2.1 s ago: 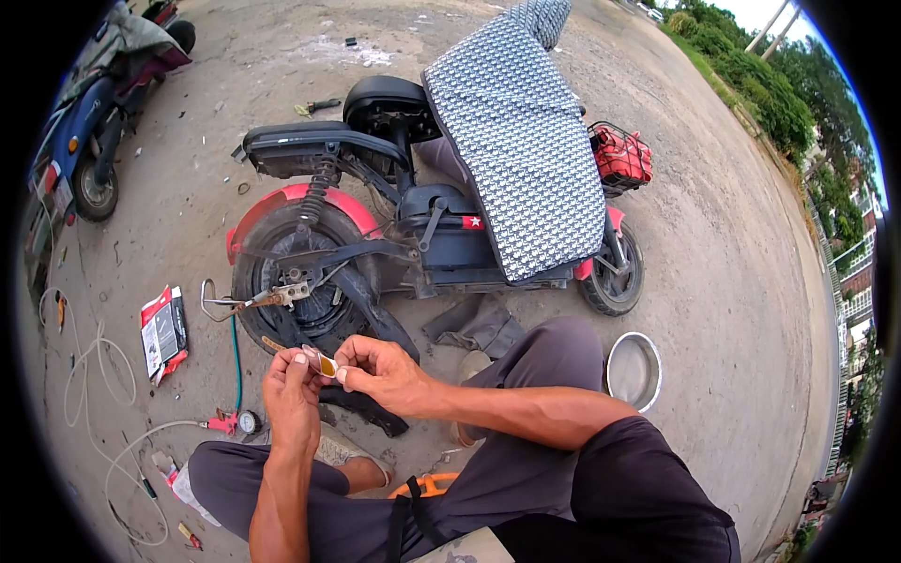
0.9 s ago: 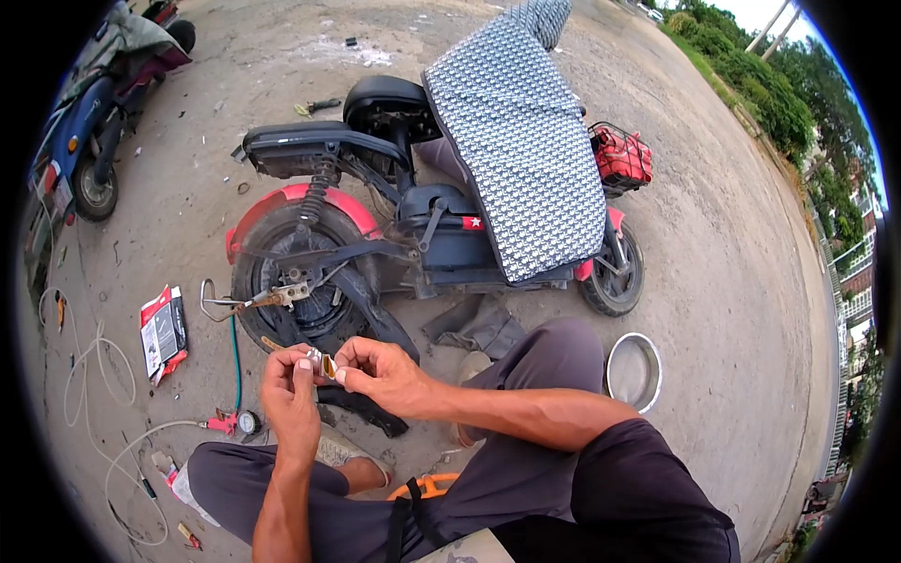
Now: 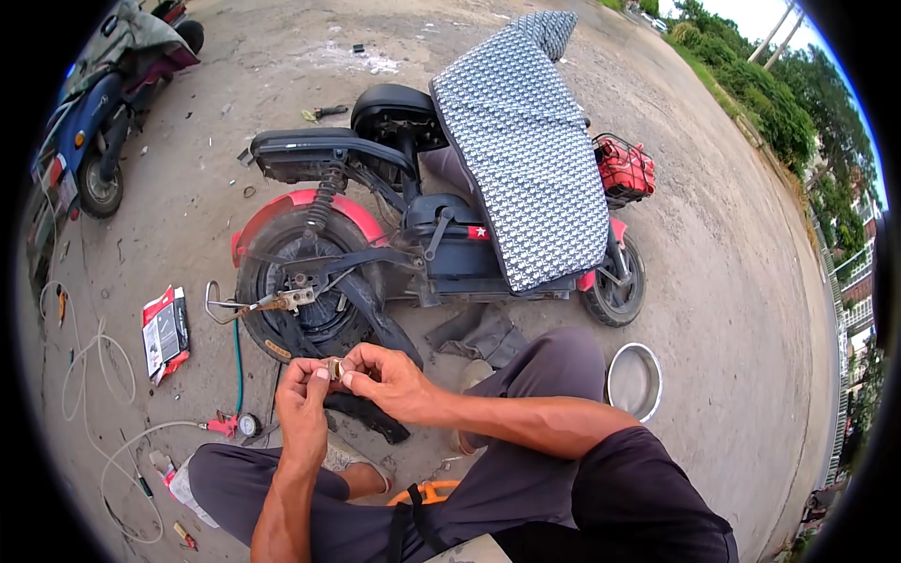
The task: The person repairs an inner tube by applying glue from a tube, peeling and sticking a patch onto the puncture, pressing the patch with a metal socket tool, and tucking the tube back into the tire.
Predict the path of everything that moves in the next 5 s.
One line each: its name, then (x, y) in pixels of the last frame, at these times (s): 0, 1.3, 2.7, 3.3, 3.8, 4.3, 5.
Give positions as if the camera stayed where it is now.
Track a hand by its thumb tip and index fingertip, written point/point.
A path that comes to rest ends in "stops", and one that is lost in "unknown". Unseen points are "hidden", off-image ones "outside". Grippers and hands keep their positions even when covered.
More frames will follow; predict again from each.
small orange tire patch: (336, 370) (334, 376) (346, 336) (387, 273) (389, 272) (399, 265) (371, 291)
silver foil patch backing: (328, 369) (320, 366) (311, 355) (300, 386) (294, 406) stops
black rubber inner tube: (393, 334) (393, 334) (393, 334) (393, 334) (393, 334) (404, 367) (346, 367)
left hand: (322, 368)/(327, 369) (309, 363)/(314, 364) (295, 350)/(300, 355) (343, 424)/(345, 412) (391, 407)/(376, 377) (408, 405)/(397, 377) (376, 394)/(370, 363)
right hand: (346, 375)/(348, 376) (344, 381)/(346, 381) (358, 344)/(359, 345) (398, 281)/(394, 279) (402, 279)/(398, 277) (413, 273)/(408, 271) (384, 298)/(381, 297)

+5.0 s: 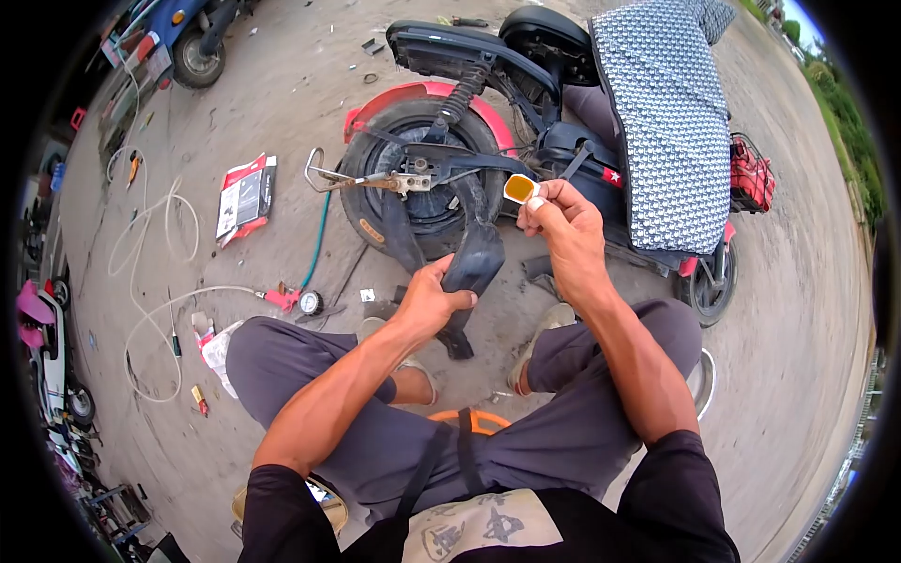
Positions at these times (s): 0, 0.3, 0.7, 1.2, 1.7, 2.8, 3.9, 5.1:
small orange tire patch: (520, 187) (511, 191) (512, 194) (510, 198) (507, 200) (504, 202) hidden (502, 204)
left hand: (476, 301)/(479, 266) (470, 295)/(479, 261) (470, 296)/(477, 263) (469, 308)/(479, 282) (470, 311)/(479, 288) stops
right hand: (532, 199)/(528, 197) (526, 201)/(521, 199) (527, 205)/(523, 203) (524, 209)/(522, 208) stops

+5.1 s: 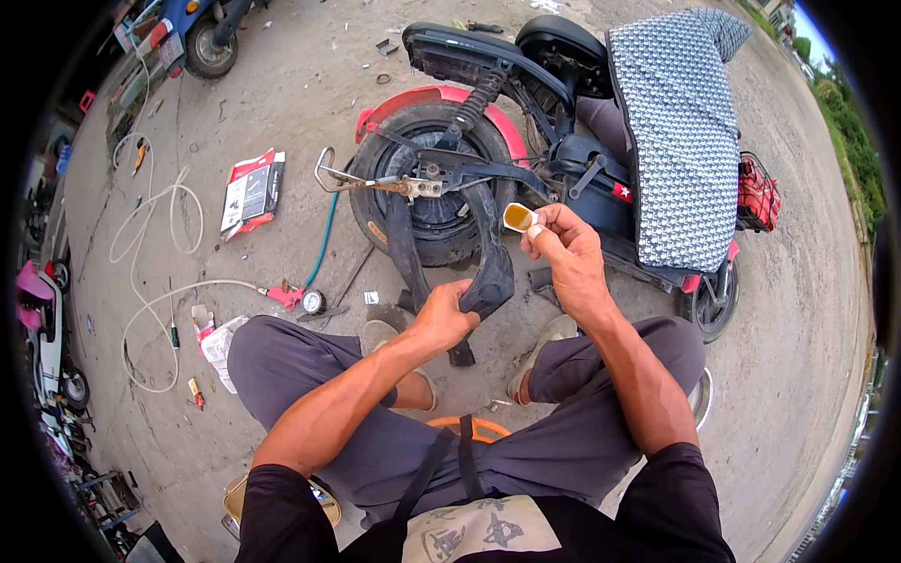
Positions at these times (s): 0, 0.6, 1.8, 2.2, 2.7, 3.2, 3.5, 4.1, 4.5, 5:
small orange tire patch: (517, 217) (516, 218) (515, 220) (515, 220) (515, 220) (514, 220) (513, 220) (515, 223) (516, 225) (505, 266)

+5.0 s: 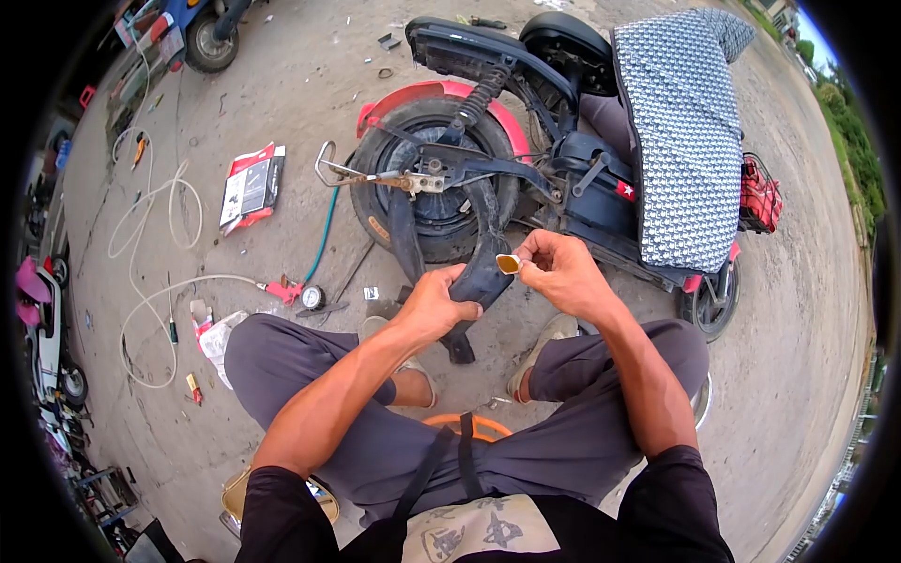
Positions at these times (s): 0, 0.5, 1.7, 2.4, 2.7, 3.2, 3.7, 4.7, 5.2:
small orange tire patch: (508, 263) (505, 273) (491, 281) (485, 286) (487, 282) (474, 274) (484, 281) (489, 272) (492, 266)
black rubber inner tube: (484, 274) (483, 277) (479, 282) (477, 283) (483, 289) (476, 269) (484, 264) (505, 180) (490, 273)
left hand: (480, 312)/(487, 281) (477, 313)/(484, 288) (480, 316)/(484, 296) (478, 316)/(484, 296) (478, 270)/(486, 280) (485, 279)/(482, 285) (490, 276)/(491, 283) (459, 273)/(453, 258) (501, 269)/(498, 269)
right hand: (519, 268)/(524, 268) (519, 277)/(523, 270) (506, 292)/(510, 282) (497, 295)/(499, 284) (506, 272)/(519, 243) (489, 267)/(500, 237) (486, 258)/(498, 232) (643, 375)/(687, 350) (615, 401)/(614, 395)

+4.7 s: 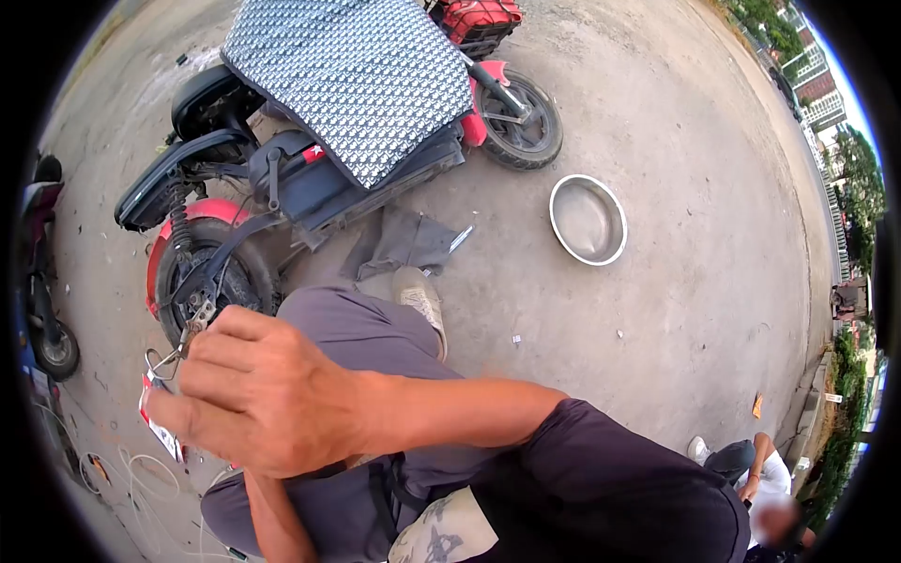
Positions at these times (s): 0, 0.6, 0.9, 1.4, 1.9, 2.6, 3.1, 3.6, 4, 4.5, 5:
small orange tire patch: (249, 348) (245, 344) hidden hidden hidden (322, 293) (292, 355) (308, 339) (317, 327) (307, 334) (266, 354)
black rubber inner tube: (215, 270) (248, 349) (234, 300) hidden hidden (314, 287) (295, 360) (302, 336) (313, 327) (300, 331) (261, 352)
left hand: (253, 359)/(246, 351) (246, 342)/(252, 340) (236, 299)/(248, 307) (242, 287)/(241, 281) (182, 427)/(179, 417) outside outside outside outside outside outside
right hand: (201, 416)/(172, 387) (488, 301)/(485, 297) (398, 165)/(399, 145) (270, 261)/(277, 267) (263, 300)/(274, 307) (305, 295)/(313, 296) (294, 365)/(289, 356) (306, 347)/(304, 340) (314, 333)/(315, 327) (309, 343)/(310, 316) (269, 367)/(266, 354)

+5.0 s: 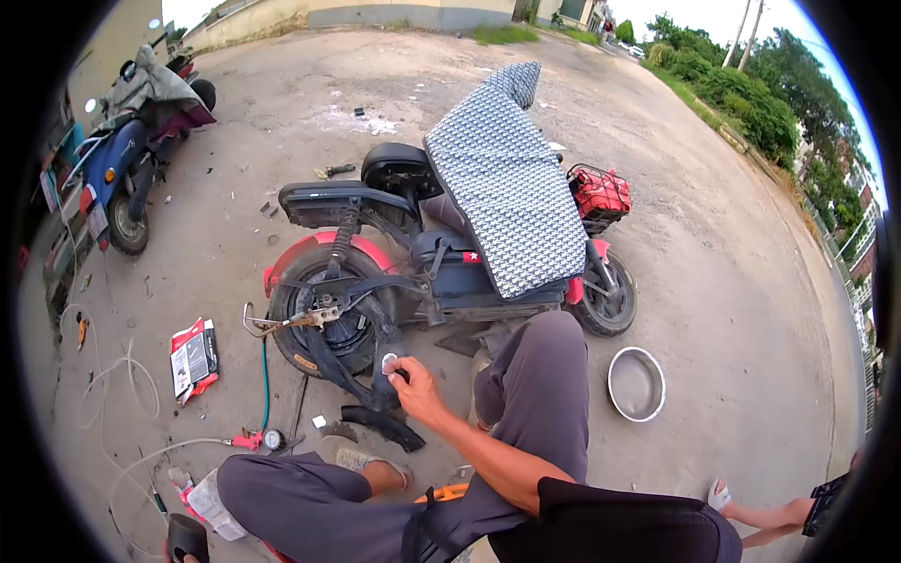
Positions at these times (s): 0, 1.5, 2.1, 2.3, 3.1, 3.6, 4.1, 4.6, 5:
small orange tire patch: (390, 363) (397, 320) (395, 272) (383, 269) stops
black rubber inner tube: (387, 359) (398, 328) (393, 279) (382, 285) (382, 295) (382, 294) stops
large dark metal socket: (186, 536) (417, 338) (406, 287) (403, 285) (395, 264) (389, 250) (390, 252) (390, 256) (397, 253)
left hand: (191, 536)/(174, 523) (389, 309)/(387, 300) (388, 269)/(384, 255) (377, 270)/(371, 254) (370, 274)/(372, 270) (370, 273)/(374, 271) (365, 269)/(372, 263) stops
right hand: (389, 372)/(388, 364) (417, 353)/(411, 341) (398, 296)/(409, 288) (393, 290)/(408, 285) (408, 251)/(408, 256) (389, 248)/(404, 245) (385, 263)/(399, 236) (387, 265)/(399, 238) (386, 272)/(394, 242)

